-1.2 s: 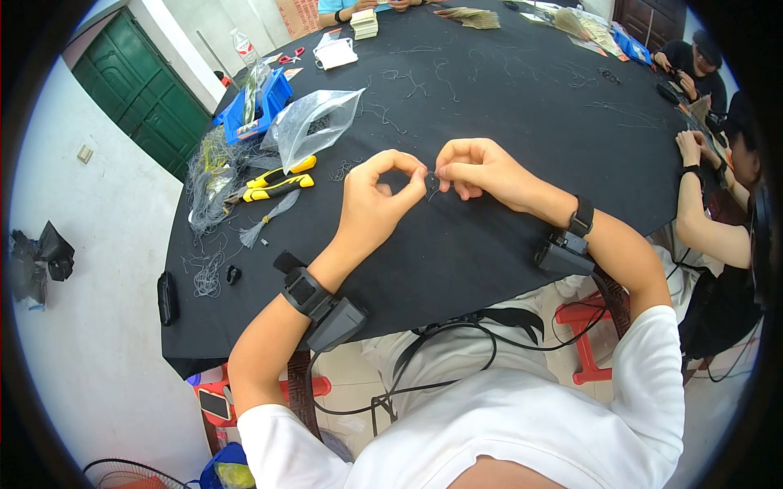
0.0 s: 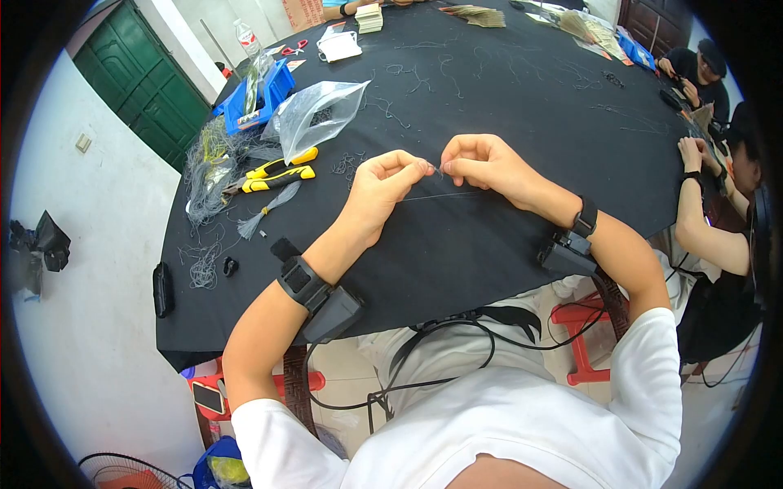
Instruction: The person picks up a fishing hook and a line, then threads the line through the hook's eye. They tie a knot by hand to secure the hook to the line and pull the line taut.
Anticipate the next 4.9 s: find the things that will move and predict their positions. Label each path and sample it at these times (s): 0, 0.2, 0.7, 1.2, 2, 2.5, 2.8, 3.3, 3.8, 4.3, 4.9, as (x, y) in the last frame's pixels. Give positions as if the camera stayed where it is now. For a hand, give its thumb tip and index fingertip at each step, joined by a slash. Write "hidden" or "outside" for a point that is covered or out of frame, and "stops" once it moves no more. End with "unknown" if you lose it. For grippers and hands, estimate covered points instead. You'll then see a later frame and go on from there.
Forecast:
small metal fishing hook: (434, 169) (433, 168) (431, 166) (426, 163) (421, 154) (426, 158) (437, 164) (431, 154) (439, 167) (438, 160) (445, 167)
thin grey fishing line: (440, 194) (441, 191) (442, 191) (439, 184) (429, 177) (437, 169) (449, 177) (437, 200) (446, 169) (441, 186) (454, 163)
left hand: (425, 165)/(431, 170) (425, 164)/(429, 167) (424, 167)/(426, 167) (421, 167)/(422, 166) (415, 154)/(417, 156) (416, 161)/(418, 159) (429, 170)/(430, 165) (422, 157)/(426, 156) (430, 173)/(432, 169) (428, 165)/(431, 159) (435, 175)/(439, 170)
right hand: (446, 166)/(445, 170) (447, 165)/(444, 170) (445, 172)/(441, 172) (446, 165)/(443, 169) (444, 173)/(442, 173) (451, 156)/(449, 156) (451, 153)/(447, 155) (436, 181)/(442, 184) (452, 160)/(451, 152) (444, 171)/(448, 174) (461, 154)/(462, 148)

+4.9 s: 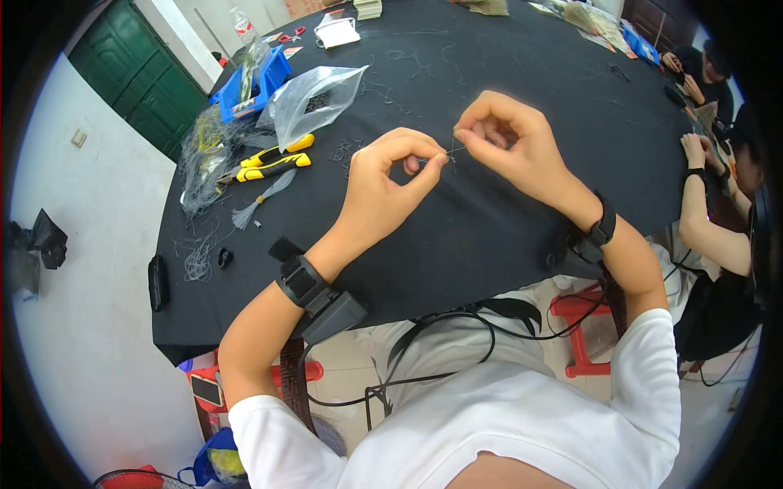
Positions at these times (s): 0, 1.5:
small metal fishing hook: (447, 154) (426, 137)
thin grey fishing line: (456, 150) (432, 192)
left hand: (437, 162)/(441, 157) (415, 144)/(418, 136)
right hand: (464, 140)/(465, 135) (439, 172)/(447, 174)

